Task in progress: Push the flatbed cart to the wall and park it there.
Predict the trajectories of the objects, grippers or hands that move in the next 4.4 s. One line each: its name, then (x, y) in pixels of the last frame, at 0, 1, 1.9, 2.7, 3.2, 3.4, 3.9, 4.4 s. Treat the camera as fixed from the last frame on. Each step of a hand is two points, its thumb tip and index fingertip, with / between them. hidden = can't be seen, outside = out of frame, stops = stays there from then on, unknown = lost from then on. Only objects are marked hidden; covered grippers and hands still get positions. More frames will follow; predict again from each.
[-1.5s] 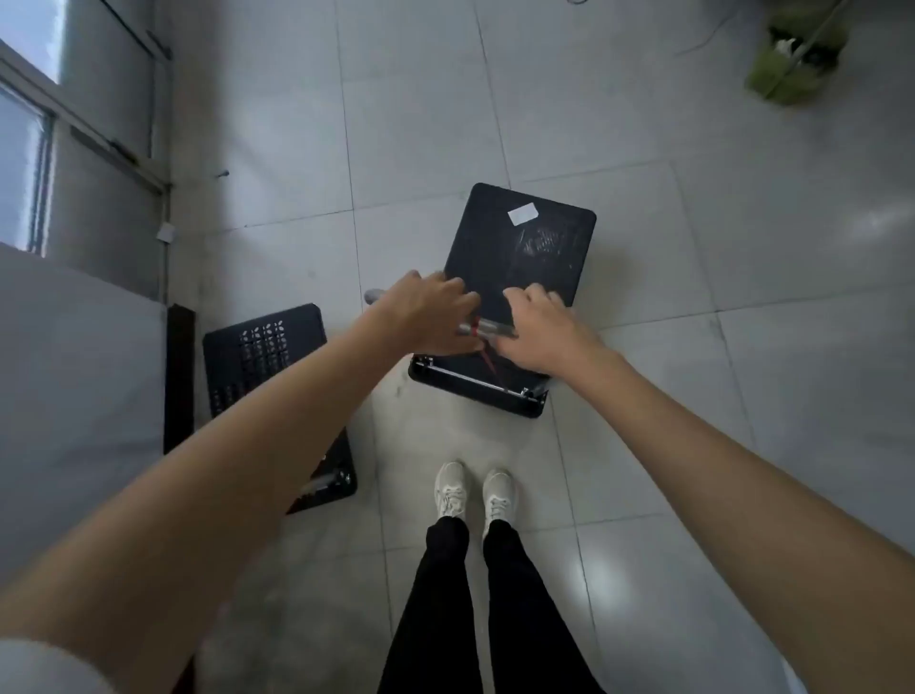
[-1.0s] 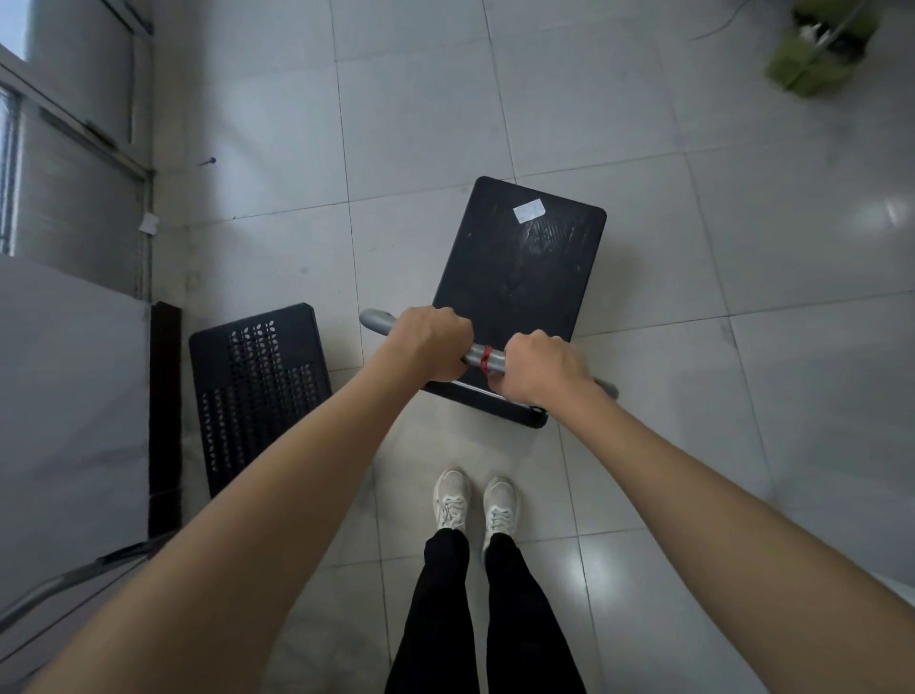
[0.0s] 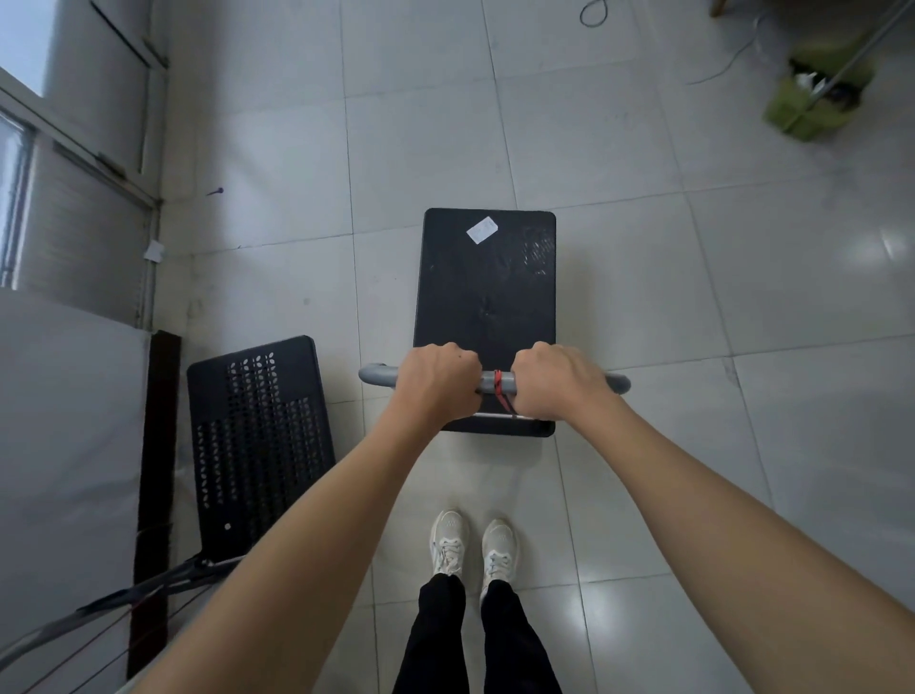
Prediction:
black flatbed cart with solid deck: (488, 322) (482, 188) outside outside outside outside outside outside
left hand: (470, 381)/(461, 382) (487, 249)/(481, 244) (492, 57)/(486, 56) outside outside outside outside outside
right hand: (519, 392)/(526, 387) (527, 249)/(544, 247) (534, 43)/(544, 39) outside outside outside outside outside

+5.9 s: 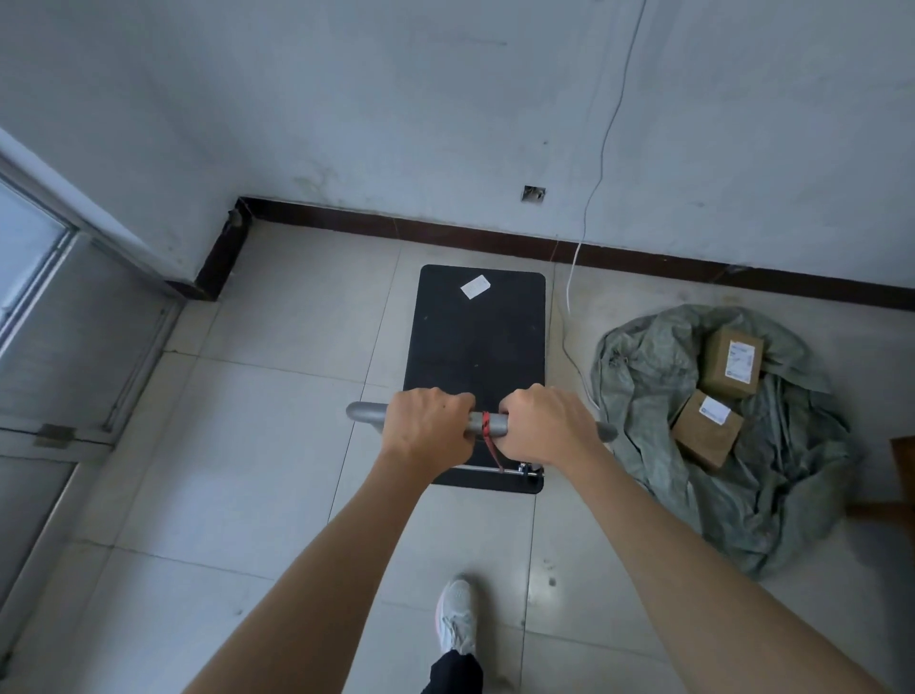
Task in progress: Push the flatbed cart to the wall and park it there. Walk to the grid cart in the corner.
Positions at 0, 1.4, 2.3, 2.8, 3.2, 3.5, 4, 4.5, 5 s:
black flatbed cart with solid deck: (476, 372) (466, 238) (452, 242) (452, 242) (452, 242) (452, 242) (452, 242) (452, 242) hidden
left hand: (465, 422)/(460, 418) (452, 298)/(449, 290) (466, 226)/(458, 213) outside unknown
right hand: (500, 431)/(518, 430) (474, 302)/(482, 290) (487, 240)/(476, 225) outside unknown

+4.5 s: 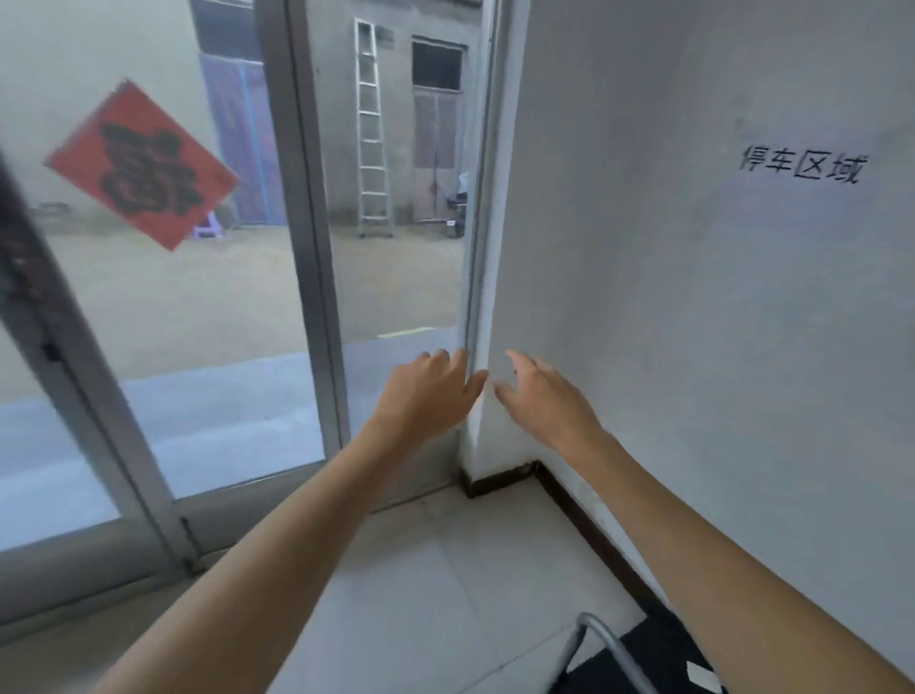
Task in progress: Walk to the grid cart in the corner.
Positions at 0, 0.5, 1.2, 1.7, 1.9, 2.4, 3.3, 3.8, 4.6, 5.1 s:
left hand: (483, 371)/(459, 359) outside unknown
right hand: (498, 373)/(511, 347) outside unknown

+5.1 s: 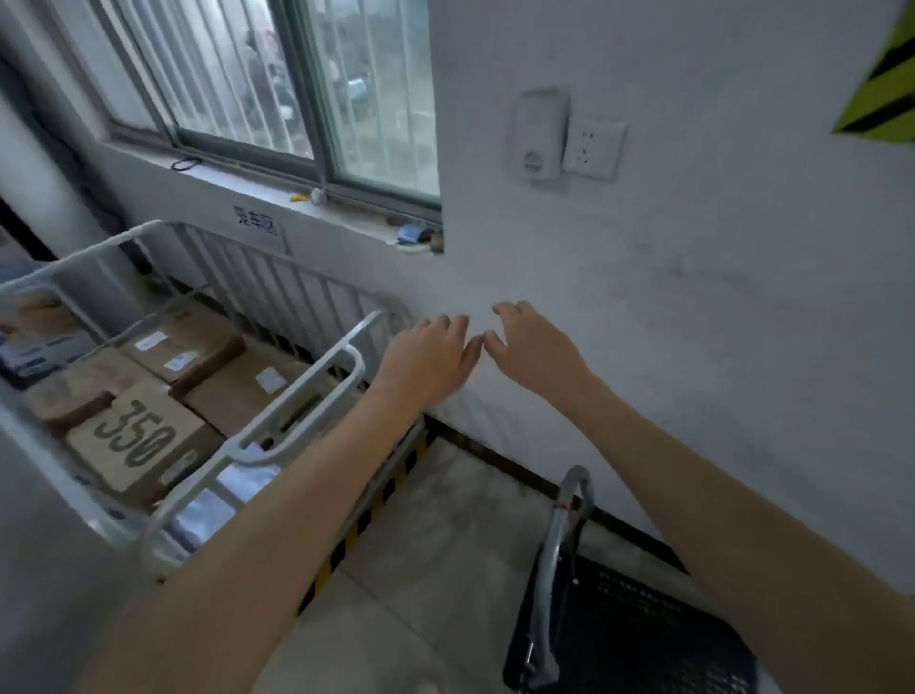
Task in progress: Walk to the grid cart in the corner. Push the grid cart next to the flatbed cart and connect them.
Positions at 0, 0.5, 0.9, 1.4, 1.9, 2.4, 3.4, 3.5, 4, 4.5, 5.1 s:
black cart with perforated grid deck: (629, 637) (629, 637) (629, 637) (629, 637) (629, 637) (629, 637) (629, 637) (629, 637) (627, 654) (634, 659) outside
left hand: (482, 335)/(459, 328) (677, 304)/(665, 296) (862, 470)/(861, 446) (889, 672)/(886, 628) (857, 536)/(891, 531) (731, 513)/(753, 516) (602, 533)/(607, 529) (593, 534)/(594, 531) (576, 531)/(559, 502) (592, 536)/(574, 501) (642, 588)/(623, 551)
right hand: (489, 328)/(497, 309) (699, 309)/(727, 298) (884, 497)/outside outside (875, 580)/outside (741, 531)/(779, 568) (597, 540)/(593, 562) (588, 543)/(570, 561) (554, 564)/(554, 569) (578, 564)/(562, 568) (620, 632)/(604, 622)

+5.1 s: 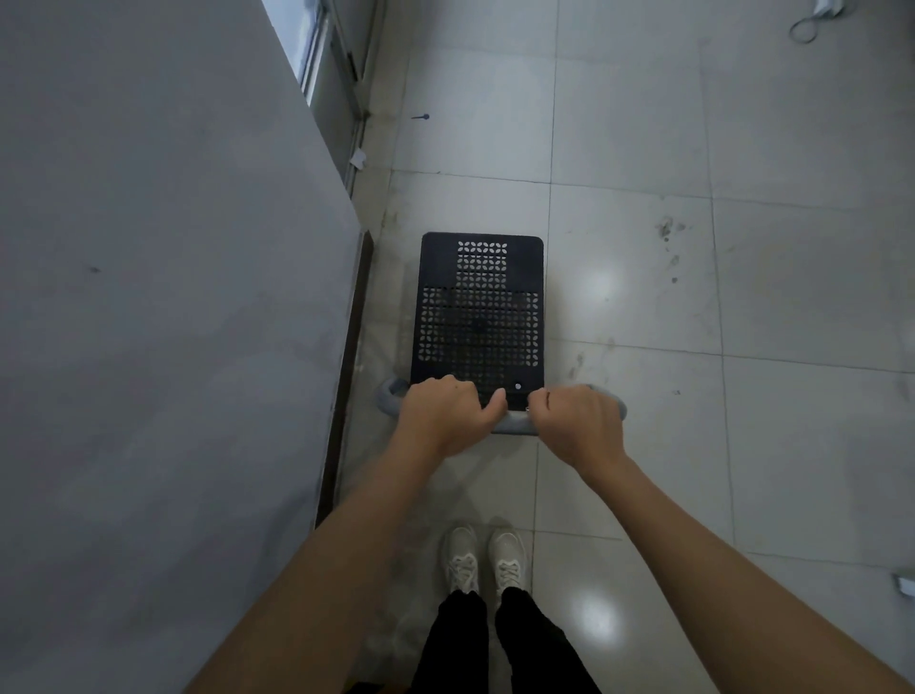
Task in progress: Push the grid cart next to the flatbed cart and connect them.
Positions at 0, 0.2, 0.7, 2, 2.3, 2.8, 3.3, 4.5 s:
black cart with perforated grid deck: (479, 329) (482, 310) (488, 254) (527, 101) (533, 69) (546, 9) outside outside
left hand: (499, 388)/(456, 417) (512, 349)/(468, 383) (518, 230)/(482, 258) outside outside outside outside outside
right hand: (550, 402)/(556, 423) (560, 352)/(571, 381) (555, 220)/(562, 256) outside outside outside outside outside

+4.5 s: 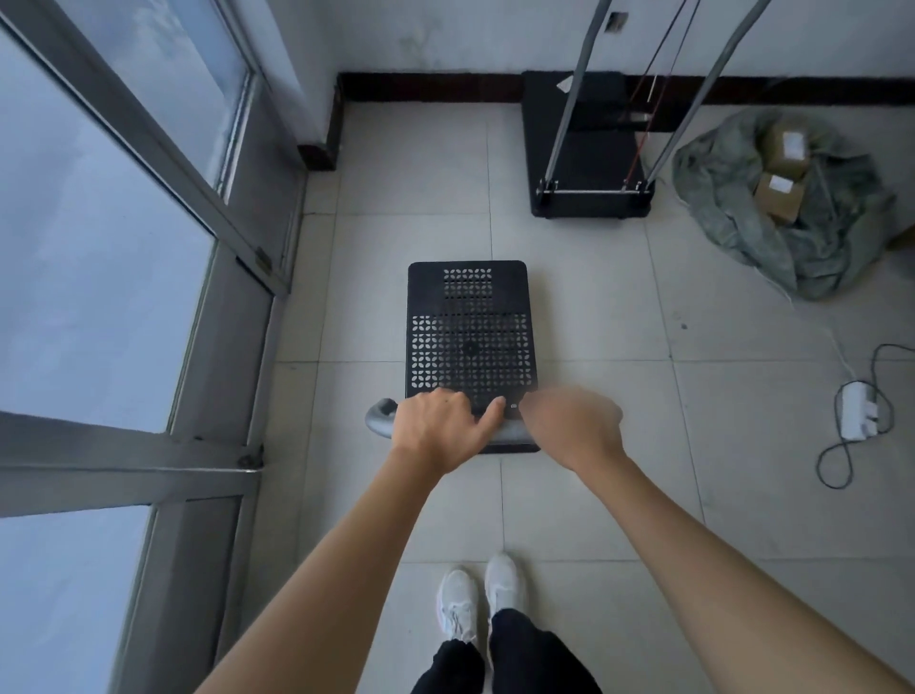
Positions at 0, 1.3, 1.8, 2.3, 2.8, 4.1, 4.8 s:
black flatbed cart with solid deck: (586, 140) (586, 140) (586, 140) (586, 140) (586, 140) (586, 140) outside
black cart with perforated grid deck: (470, 352) (469, 42) outside outside outside outside outside
left hand: (500, 398)/(453, 434) (493, 63)/(459, 97) outside/(463, 25) outside outside outside outside
right hand: (537, 389)/(550, 418) (521, 70)/(531, 91) outside/(524, 24) outside outside outside outside

